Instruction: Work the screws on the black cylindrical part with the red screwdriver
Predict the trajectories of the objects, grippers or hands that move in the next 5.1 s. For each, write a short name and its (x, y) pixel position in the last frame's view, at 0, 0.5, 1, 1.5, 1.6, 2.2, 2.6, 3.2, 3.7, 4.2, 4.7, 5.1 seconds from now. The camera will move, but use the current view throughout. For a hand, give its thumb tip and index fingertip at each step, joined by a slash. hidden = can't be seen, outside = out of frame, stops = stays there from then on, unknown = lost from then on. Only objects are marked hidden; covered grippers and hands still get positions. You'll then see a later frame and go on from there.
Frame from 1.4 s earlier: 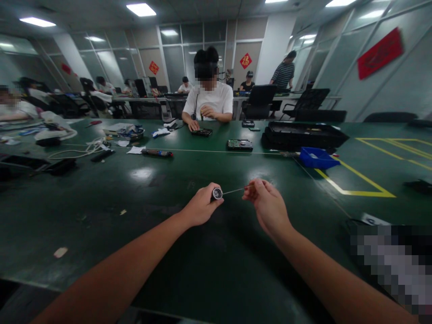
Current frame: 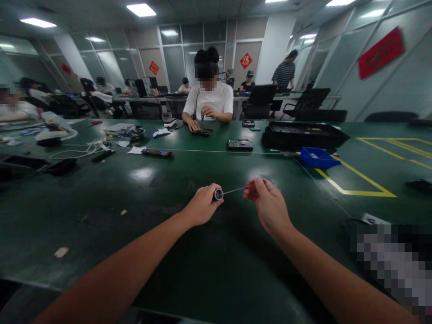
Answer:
red screwdriver: (245, 187) (241, 190) (237, 195) (244, 189) (246, 188) (241, 191) (239, 195) (246, 189) (238, 191) (243, 189) stops
right hand: (254, 177)/(249, 182) (247, 183)/(243, 184) (242, 192)/(237, 192) (254, 178)/(248, 184) (256, 177)/(251, 182) (246, 184)/(243, 185) (241, 193)/(238, 190) (255, 177)/(249, 183) (243, 186)/(241, 186) (250, 185)/(247, 184) (249, 187)/(245, 185) (249, 186)/(245, 188)

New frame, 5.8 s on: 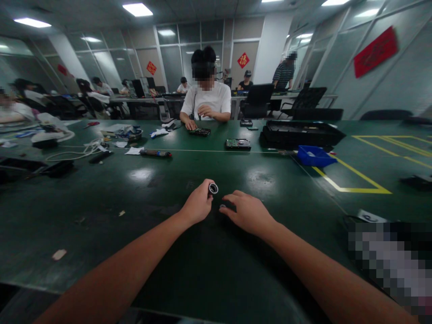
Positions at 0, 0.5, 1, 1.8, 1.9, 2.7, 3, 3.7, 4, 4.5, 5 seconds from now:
black cylindrical part with silver rim: (213, 189) (214, 192) (220, 199) (216, 195) stops
left hand: (210, 197)/(216, 188) (215, 201)/(219, 191) (224, 207)/(227, 197) (222, 200)/(222, 194) stops
right hand: (225, 208)/(223, 203) (229, 203)/(227, 208) (227, 198)/(222, 200) (234, 189)/(237, 196) (236, 188)/(238, 196) (241, 185)/(241, 190) (238, 187)/(247, 198) (244, 185)/(238, 180) (244, 185)/(242, 184) (251, 179)/(246, 182) (238, 188)/(244, 195)

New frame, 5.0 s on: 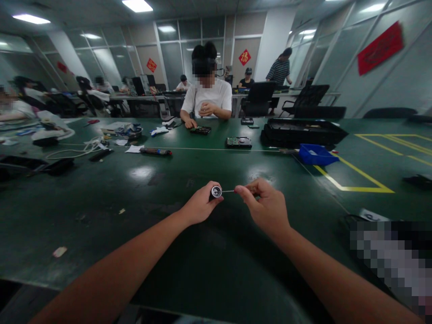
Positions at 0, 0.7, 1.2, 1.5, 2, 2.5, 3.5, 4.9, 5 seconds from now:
right hand: (238, 187)/(244, 193) (245, 182)/(240, 181) (251, 177)/(245, 180) (246, 181)/(241, 182) (237, 187)/(244, 198) (237, 187)/(240, 193) (243, 185)/(239, 178) (249, 179)/(243, 180) (250, 178)/(244, 180)

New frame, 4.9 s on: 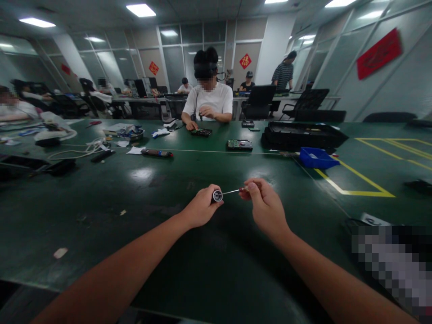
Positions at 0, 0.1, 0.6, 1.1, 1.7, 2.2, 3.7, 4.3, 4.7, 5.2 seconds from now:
right hand: (250, 182)/(245, 183) (251, 181)/(245, 183) (237, 191)/(246, 201) (240, 191)/(236, 193) (244, 186)/(241, 186) (251, 180)/(246, 184) (251, 180)/(245, 184) (238, 194)/(235, 192) stops

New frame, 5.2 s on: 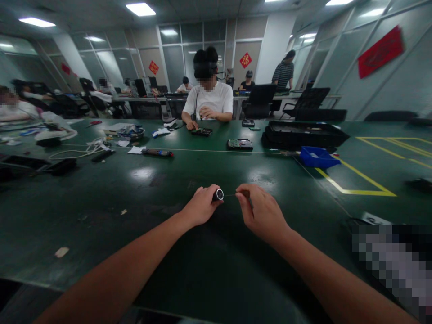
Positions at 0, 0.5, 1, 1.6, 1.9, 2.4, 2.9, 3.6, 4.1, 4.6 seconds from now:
black cylindrical part with silver rim: (219, 194) (220, 197) (218, 198) (210, 185) (213, 188) (218, 192) (223, 199) (224, 201) (223, 202) (224, 205)
left hand: (222, 201)/(222, 196) (223, 202)/(222, 199) (221, 203)/(221, 199) (217, 189)/(216, 183) (219, 191)/(217, 185) (224, 197)/(223, 191) (229, 206)/(230, 196) (230, 206)/(231, 201) (228, 207)/(231, 201) (229, 210)/(234, 206)
right hand: (239, 195)/(236, 193) (234, 200)/(230, 199) (237, 194)/(235, 195) (237, 196)/(229, 192) (233, 202)/(222, 196) (231, 195)/(229, 183) (226, 203)/(226, 187) (229, 201)/(230, 195) (230, 204)/(227, 205) (232, 208)/(230, 211)

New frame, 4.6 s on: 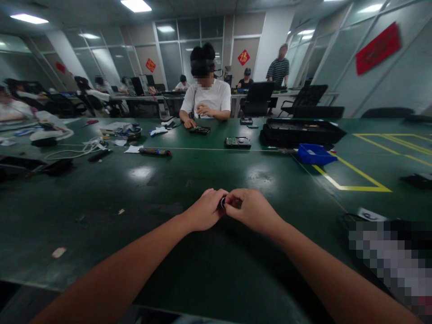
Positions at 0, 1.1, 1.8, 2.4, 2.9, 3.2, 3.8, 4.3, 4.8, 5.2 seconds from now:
black cylindrical part with silver rim: (222, 202) (222, 202) (220, 196) (216, 193) (213, 191) (214, 192) (214, 193) stops
left hand: (227, 208)/(231, 204) (228, 207)/(229, 201) (222, 204)/(226, 199) (224, 198)/(222, 193) (221, 196)/(221, 191) (222, 197)/(221, 191) stops
right hand: (229, 206)/(228, 208) (230, 206)/(225, 208) (226, 210)/(221, 206) (240, 188)/(232, 182) (244, 183)/(240, 178) (242, 184)/(239, 181) (235, 192)/(239, 192) (241, 186)/(239, 181) (252, 175)/(247, 179) (239, 185)/(241, 188)

